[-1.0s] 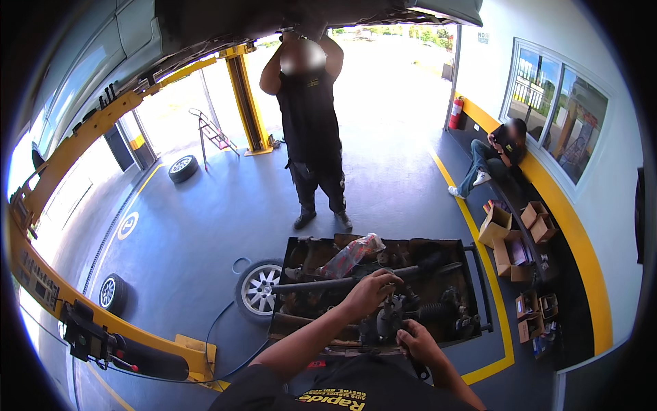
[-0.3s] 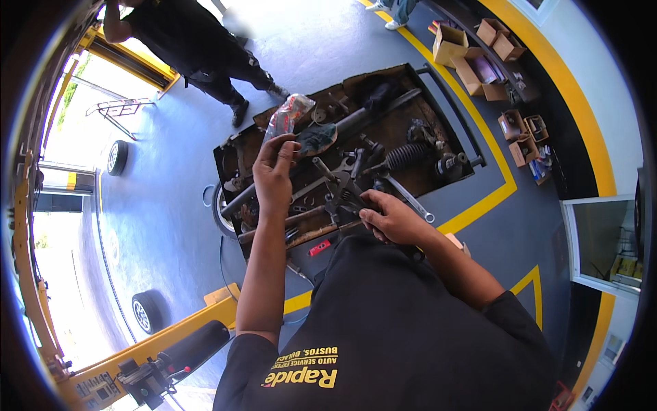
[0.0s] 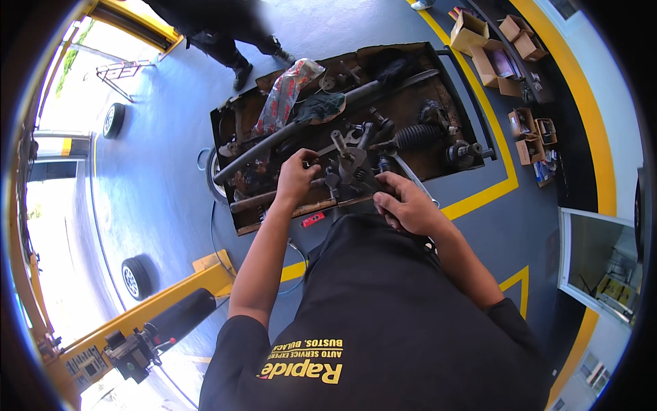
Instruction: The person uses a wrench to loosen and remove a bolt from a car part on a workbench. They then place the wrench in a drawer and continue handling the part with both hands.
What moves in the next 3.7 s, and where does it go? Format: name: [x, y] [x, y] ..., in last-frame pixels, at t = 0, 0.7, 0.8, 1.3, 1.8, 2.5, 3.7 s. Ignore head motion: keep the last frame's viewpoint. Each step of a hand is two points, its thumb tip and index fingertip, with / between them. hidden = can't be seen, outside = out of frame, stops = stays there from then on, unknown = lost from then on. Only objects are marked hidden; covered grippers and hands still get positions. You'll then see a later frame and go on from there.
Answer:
large adjustable wrench: [384, 195] [398, 206] [399, 206] [398, 209] [402, 228] [437, 219] [397, 175]
steering rack tie rod with rubber boot: [346, 155] [346, 155] [346, 155] [352, 166] [358, 179] [339, 168] [366, 180]
left hand: [318, 167]/[314, 155] [339, 166]/[339, 152] [346, 175]/[348, 155] [352, 185]/[356, 164] [355, 190]/[365, 171] [342, 172]/[337, 159] [344, 160]/[338, 146]
right hand: [375, 196]/[370, 188] [391, 206]/[385, 198] [390, 207]/[385, 199] [389, 209]/[384, 203] [391, 218]/[393, 213] [429, 216]/[428, 209] [371, 184]/[375, 168]

